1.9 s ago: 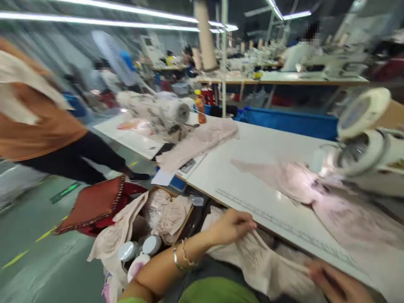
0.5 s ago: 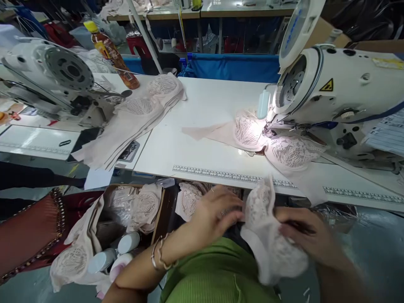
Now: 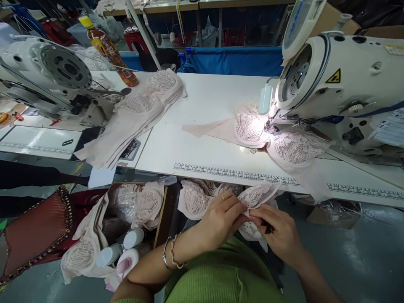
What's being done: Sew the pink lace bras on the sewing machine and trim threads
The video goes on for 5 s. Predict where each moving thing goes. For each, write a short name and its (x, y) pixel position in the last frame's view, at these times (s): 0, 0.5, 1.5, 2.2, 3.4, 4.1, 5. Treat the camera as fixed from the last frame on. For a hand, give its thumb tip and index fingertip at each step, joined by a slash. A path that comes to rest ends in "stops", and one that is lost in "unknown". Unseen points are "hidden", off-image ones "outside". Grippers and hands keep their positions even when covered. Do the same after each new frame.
pink lace bra: (256, 210) (241, 224) (245, 212) (252, 217) (256, 213) (257, 216) (252, 212)
small black thread snips: (265, 226) (293, 234) hidden (280, 218) (285, 210) hidden (265, 218)
left hand: (248, 215)/(248, 212) (229, 202)/(225, 201) (224, 205)/(222, 199) (252, 209)/(245, 218) (253, 206)/(247, 214) (260, 205)/(258, 209) (256, 200)/(255, 205)
right hand: (254, 213)/(250, 220) (272, 225)/(275, 238) (281, 212)/(285, 221) (263, 212)/(265, 209) (267, 201)/(275, 209) (267, 199)/(258, 205) (261, 215)/(253, 206)

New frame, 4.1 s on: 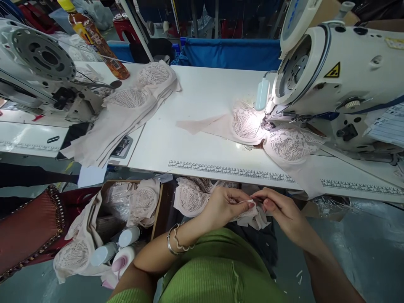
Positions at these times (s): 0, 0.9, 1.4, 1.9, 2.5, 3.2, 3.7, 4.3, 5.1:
pink lace bra: (252, 214) (247, 209) (244, 226) (233, 217) (214, 194) stops
small black thread snips: hidden (261, 214) hidden hidden (287, 189) (284, 144) (276, 145) (273, 143) (283, 136)
left hand: (255, 203)/(254, 206) (252, 198)/(250, 202) (249, 198)/(255, 190) (206, 208)/(203, 214) (244, 174)/(243, 172) (251, 138)/(252, 142) (245, 132)/(253, 135) (248, 127)/(254, 131) (252, 130)/(253, 133)
right hand: (263, 197)/(254, 202) (257, 211)/(249, 203) (264, 228)/(266, 224) (254, 202)/(257, 210) (283, 175)/(274, 168) (287, 137)/(277, 134) (284, 141)/(264, 133) (283, 138)/(268, 133) (272, 132)/(274, 139)

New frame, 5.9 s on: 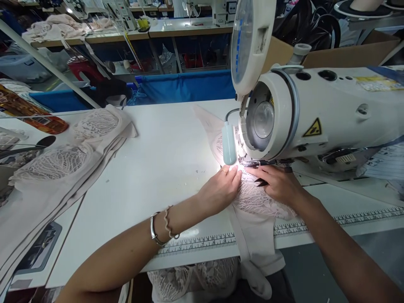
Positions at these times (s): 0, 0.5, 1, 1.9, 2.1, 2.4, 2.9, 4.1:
pink lace bra: (247, 185) (240, 185) (237, 186) (227, 176) (224, 169) (226, 167) (222, 164) (212, 154)
small black thread snips: (262, 183) (258, 184) (266, 183) (266, 192) (262, 190) (265, 191) (263, 192) (264, 189)
left hand: (233, 181)/(240, 172) (226, 170)/(238, 167) (243, 195)/(245, 188) (235, 176)/(235, 181) (232, 173)/(234, 179) (233, 174)/(234, 179) (233, 176)/(234, 180) (229, 173)/(238, 176)
right hand: (268, 180)/(244, 168) (266, 178)/(246, 170) (268, 179)/(249, 174) (265, 178)/(242, 177) (258, 178)/(240, 176) (262, 177)/(241, 176) (264, 177)/(243, 179) (272, 179)/(249, 179)

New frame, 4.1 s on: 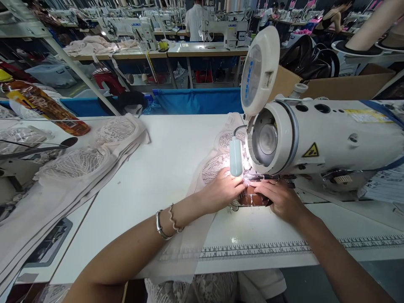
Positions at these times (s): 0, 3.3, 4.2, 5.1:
pink lace bra: (218, 164) outside outside hidden
small black thread snips: (268, 203) hidden outside outside
right hand: (276, 194)/(253, 192) outside outside unknown

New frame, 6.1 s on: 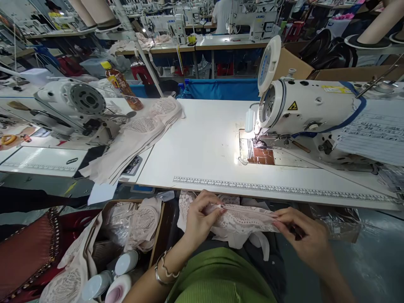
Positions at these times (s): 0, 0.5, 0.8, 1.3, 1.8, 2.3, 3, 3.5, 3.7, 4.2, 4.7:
pink lace bra: (245, 223) (243, 220) (250, 237) (253, 233) (253, 230) (255, 227) (257, 231) (257, 231) (257, 231) (254, 223) (249, 220)
small black thread snips: (295, 231) (293, 220) (283, 226) (283, 228) (288, 221) (285, 216) hidden hidden hidden hidden (312, 216)
left hand: (226, 206)/(223, 207) (224, 205)/(220, 205) (245, 248)/(246, 223) (249, 218)/(240, 226) (250, 220)/(242, 229) (246, 220)/(244, 226) (260, 213)/(260, 220) (259, 216)/(257, 225) (259, 214)/(258, 223) (243, 212)/(239, 212) (224, 215)/(222, 213)
right hand: (276, 219)/(278, 227) (273, 212)/(273, 220) (262, 225)/(267, 236) (263, 224)/(264, 227) (268, 214)/(268, 221) (265, 208)/(273, 216) (272, 205)/(263, 217) (257, 207)/(258, 212) (261, 205)/(260, 211) (271, 204)/(270, 216) (291, 207)/(289, 210)

